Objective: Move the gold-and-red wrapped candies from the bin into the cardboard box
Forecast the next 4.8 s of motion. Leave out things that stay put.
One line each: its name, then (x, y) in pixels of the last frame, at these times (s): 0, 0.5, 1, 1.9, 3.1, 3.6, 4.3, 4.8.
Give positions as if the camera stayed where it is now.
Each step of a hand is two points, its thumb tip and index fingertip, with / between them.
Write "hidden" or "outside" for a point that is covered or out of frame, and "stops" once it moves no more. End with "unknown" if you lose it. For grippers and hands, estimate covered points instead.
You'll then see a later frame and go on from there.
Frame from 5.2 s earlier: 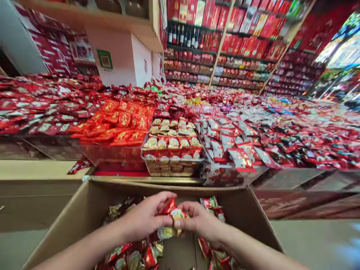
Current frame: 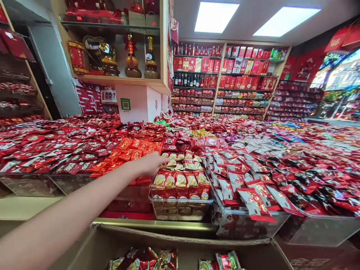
gold-and-red wrapped candy: hidden hidden hidden (156, 181) (160, 183) (158, 192) stops
gold-and-red wrapped candy: hidden hidden hidden hidden hidden hidden (188, 269) (192, 250)
left hand: (162, 165)/(169, 164) (158, 173)/(162, 174) (155, 180)/(161, 182) (148, 173)/(154, 174) (155, 188)/(165, 183) (161, 241)/(176, 240) (185, 253)/(190, 240) (195, 249)/(194, 243)

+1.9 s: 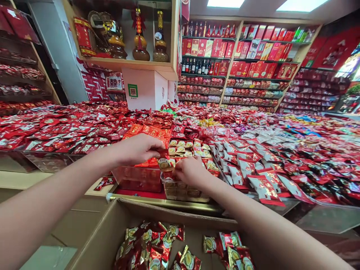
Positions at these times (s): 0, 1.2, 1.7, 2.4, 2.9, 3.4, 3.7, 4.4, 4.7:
gold-and-red wrapped candy: (166, 164) (171, 165) (170, 172) stops
gold-and-red wrapped candy: hidden hidden hidden (199, 239) (204, 224) (202, 179) (185, 170) (183, 173) hidden
left hand: (160, 155)/(166, 156) (167, 169)/(176, 166) (175, 213)/(189, 212) (196, 224)/(200, 215) (206, 221)/(203, 217) (170, 175)/(173, 161) (174, 169)/(175, 169) (175, 168)/(181, 164) (176, 172)/(186, 157)

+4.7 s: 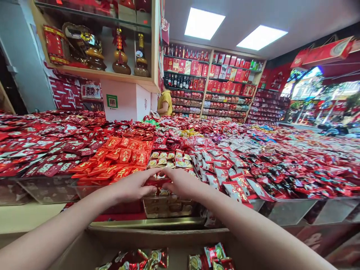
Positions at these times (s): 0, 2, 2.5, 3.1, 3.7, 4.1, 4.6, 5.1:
gold-and-red wrapped candy: hidden hidden (171, 251) (183, 244) (185, 249) (179, 185) (178, 187) (177, 188)
right hand: (165, 186)/(160, 175) outside outside/(169, 266) (198, 229)/(191, 210) (186, 248)/(189, 251) (182, 180)/(177, 179) (178, 182)/(175, 181) (177, 184)/(177, 183)

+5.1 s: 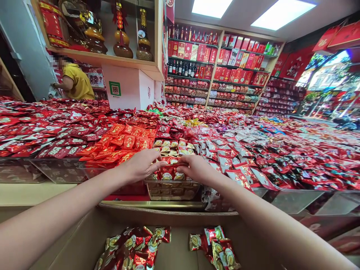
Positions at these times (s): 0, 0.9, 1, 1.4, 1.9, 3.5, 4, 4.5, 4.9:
left hand: (167, 164)/(162, 164) (178, 171)/(173, 164) (179, 170)/(173, 167) (181, 165)/(178, 164) outside (185, 180)/(191, 165) (186, 180)/(188, 165) (193, 161)/(191, 161) (202, 246)/(204, 239)
right hand: (178, 169)/(179, 169) (190, 167)/(187, 165) (192, 168)/(189, 169) (193, 177)/(191, 180) outside outside unknown

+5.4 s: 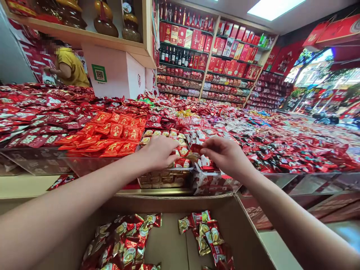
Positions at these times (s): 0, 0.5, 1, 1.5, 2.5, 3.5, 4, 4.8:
gold-and-red wrapped candy: (195, 153) (186, 160) (186, 160) (187, 159) (178, 161) hidden hidden hidden
left hand: (177, 155)/(176, 151) (174, 164)/(173, 159) (173, 158)/(171, 160) (174, 158)/(171, 160) (166, 158)/(168, 159) (154, 156)/(152, 158) (139, 156)/(140, 158) (151, 158)/(149, 164)
right hand: (202, 151)/(202, 151) (191, 155)/(188, 156) (187, 156)/(188, 157) (188, 154)/(185, 154) (178, 156)/(178, 158) (170, 158)/(170, 153) (159, 157)/(160, 158) (167, 158)/(163, 159)

